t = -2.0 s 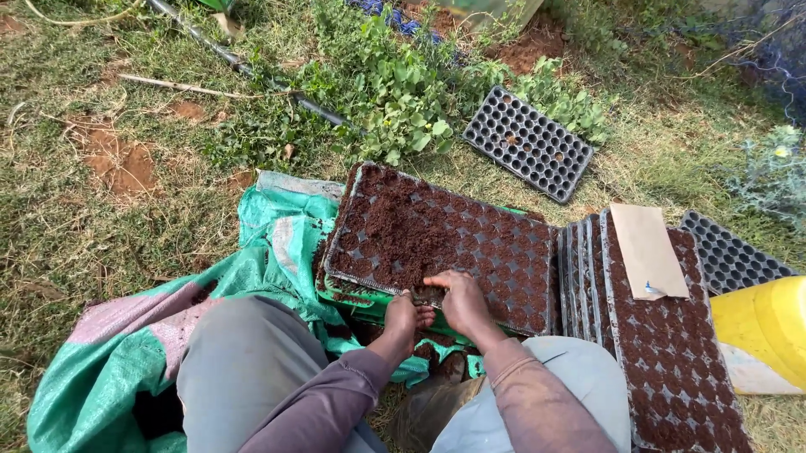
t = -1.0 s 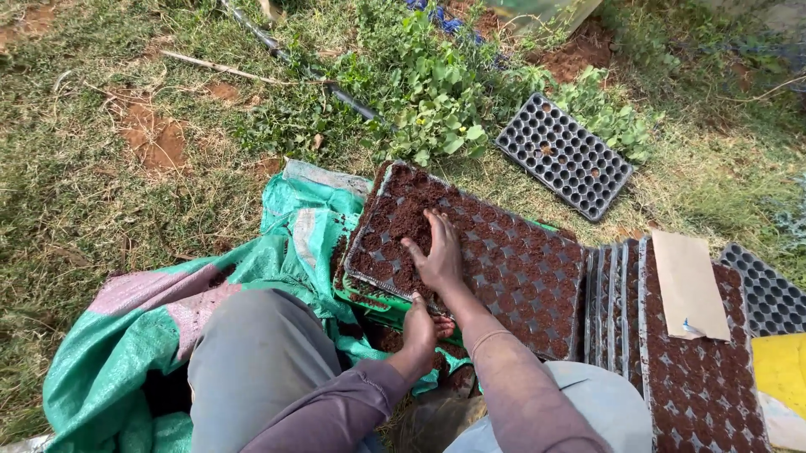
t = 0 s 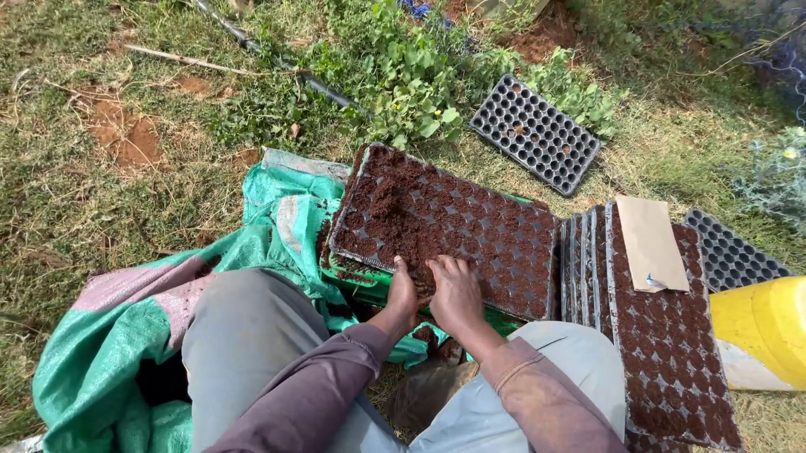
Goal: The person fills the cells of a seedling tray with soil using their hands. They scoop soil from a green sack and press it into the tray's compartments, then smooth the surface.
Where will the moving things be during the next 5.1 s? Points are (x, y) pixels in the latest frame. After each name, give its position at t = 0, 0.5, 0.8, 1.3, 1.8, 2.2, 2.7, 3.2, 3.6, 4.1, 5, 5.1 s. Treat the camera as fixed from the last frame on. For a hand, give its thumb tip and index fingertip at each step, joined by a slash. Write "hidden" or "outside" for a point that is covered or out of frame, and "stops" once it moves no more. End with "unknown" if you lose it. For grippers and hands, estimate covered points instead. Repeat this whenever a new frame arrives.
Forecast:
left hand: (399, 255)/(412, 271) (402, 252)/(418, 268) (403, 247)/(416, 271) (393, 252)/(416, 269) (398, 247)/(409, 268) (394, 254)/(412, 274) (371, 244)/(407, 269) (353, 241)/(377, 259) (353, 253)/(372, 267) (362, 244)/(383, 256) (369, 256)/(377, 275) (369, 261)/(377, 278)
right hand: (442, 285)/(430, 263) (455, 291)/(435, 266) (439, 290)/(424, 270) (452, 279)/(442, 258) (439, 252)/(432, 244) (454, 257)/(452, 240) (401, 223)/(412, 210) (425, 238)/(415, 228) (419, 280)/(405, 266) (390, 256)/(373, 242) (435, 290)/(411, 262) (426, 285)/(407, 262)

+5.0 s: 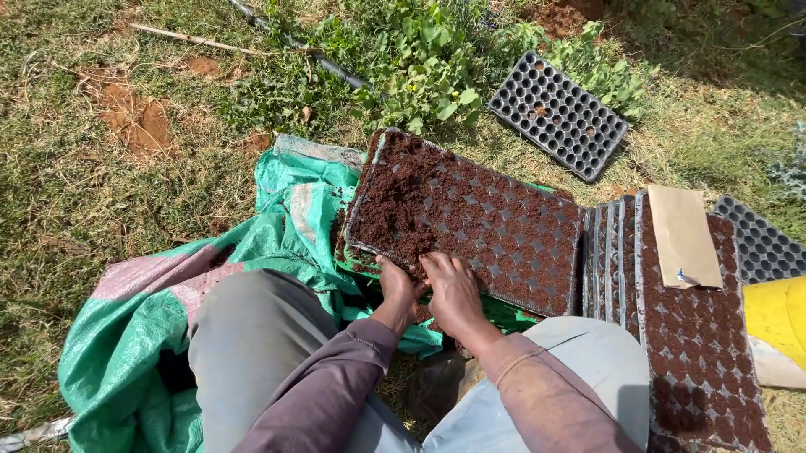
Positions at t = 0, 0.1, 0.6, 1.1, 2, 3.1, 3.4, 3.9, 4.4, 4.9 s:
right hand: (449, 291)/(423, 261) (440, 286)/(419, 261) (436, 247)/(411, 229) (442, 270)/(417, 255) (433, 270)/(423, 251) (451, 254)/(425, 241) (445, 251)/(426, 230) (421, 218)/(412, 207) (430, 242)/(415, 230) (440, 253)/(428, 238)

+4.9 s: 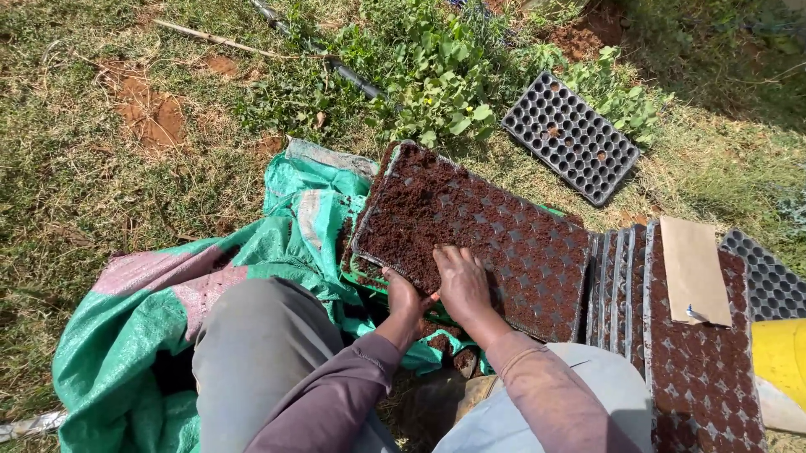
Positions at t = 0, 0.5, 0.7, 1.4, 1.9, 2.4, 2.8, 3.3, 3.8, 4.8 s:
right hand: (447, 270)/(435, 254) (456, 276)/(439, 252) (432, 292)/(438, 257) (464, 241)/(465, 228) (376, 231)/(384, 216) (445, 236)/(451, 213) (464, 244)/(445, 229) (448, 234)/(445, 230) (422, 219)/(433, 210) (470, 235)/(448, 216)

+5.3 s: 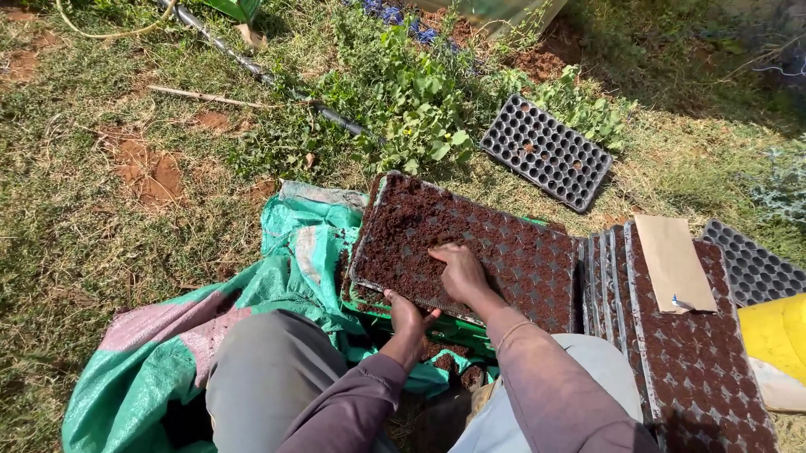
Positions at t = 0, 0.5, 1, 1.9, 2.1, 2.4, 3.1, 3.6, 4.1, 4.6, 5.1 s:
right hand: (455, 267)/(432, 255) (430, 232)/(450, 228) (445, 243)/(441, 239) (447, 263)/(440, 241) (457, 251)/(438, 239) (456, 255)/(437, 231) (422, 222)/(431, 206) (461, 254)/(451, 239) (454, 242)/(442, 218) (458, 237)/(444, 223) (454, 210)/(469, 204)

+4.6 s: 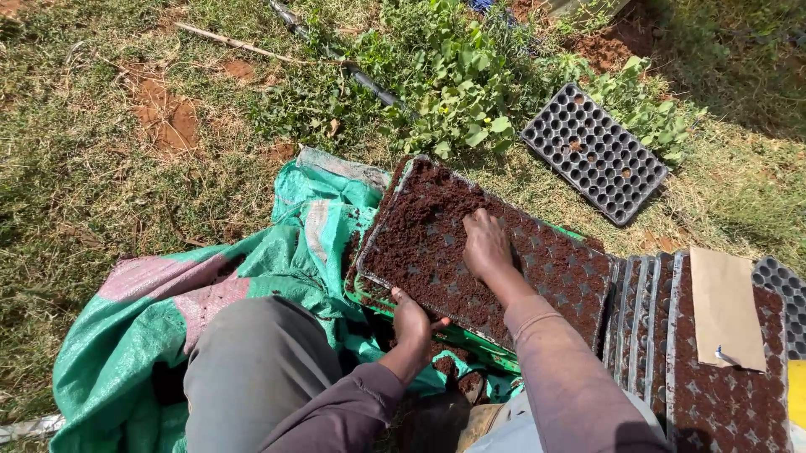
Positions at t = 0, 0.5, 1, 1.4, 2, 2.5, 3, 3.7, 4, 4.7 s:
right hand: (480, 243)/(467, 224) (481, 214)/(498, 209) (386, 229)/(388, 215) (469, 221)/(489, 195) (485, 245)/(476, 214) (497, 221)/(494, 208) (426, 210)/(428, 203) (466, 221)/(474, 197) (501, 235)/(482, 201) (484, 220)/(473, 200)

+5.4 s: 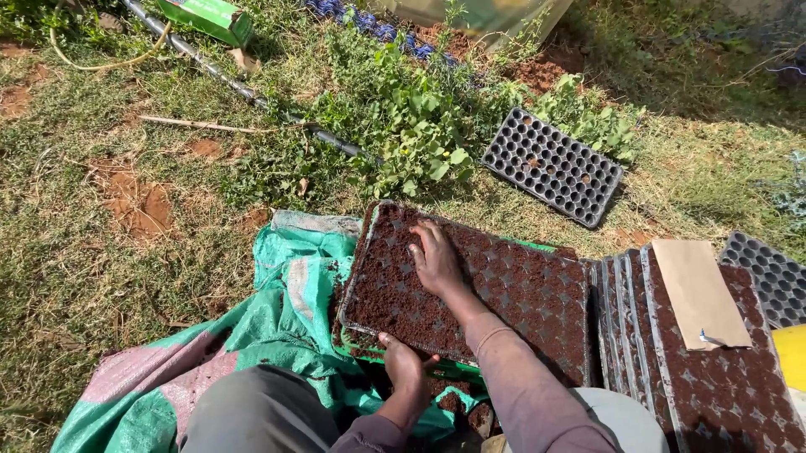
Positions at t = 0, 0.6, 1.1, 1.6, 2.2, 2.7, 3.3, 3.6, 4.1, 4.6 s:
left hand: (380, 334)/(395, 348) (382, 334)/(403, 346) (380, 334)/(399, 344) (380, 336)/(399, 346) (377, 331)/(400, 344) (384, 328)/(406, 348) (378, 327)/(403, 341) (381, 322)/(402, 333) (379, 324)/(396, 341) (377, 332)/(393, 346)
right hand: (413, 244)/(414, 227) (444, 243)/(448, 237) (455, 255)/(424, 239) (441, 248)/(420, 243) (402, 317)/(395, 302) (425, 334)/(405, 312) (421, 350)/(402, 338) (422, 331)/(403, 323) (438, 327)/(409, 312) (435, 321)/(406, 308)

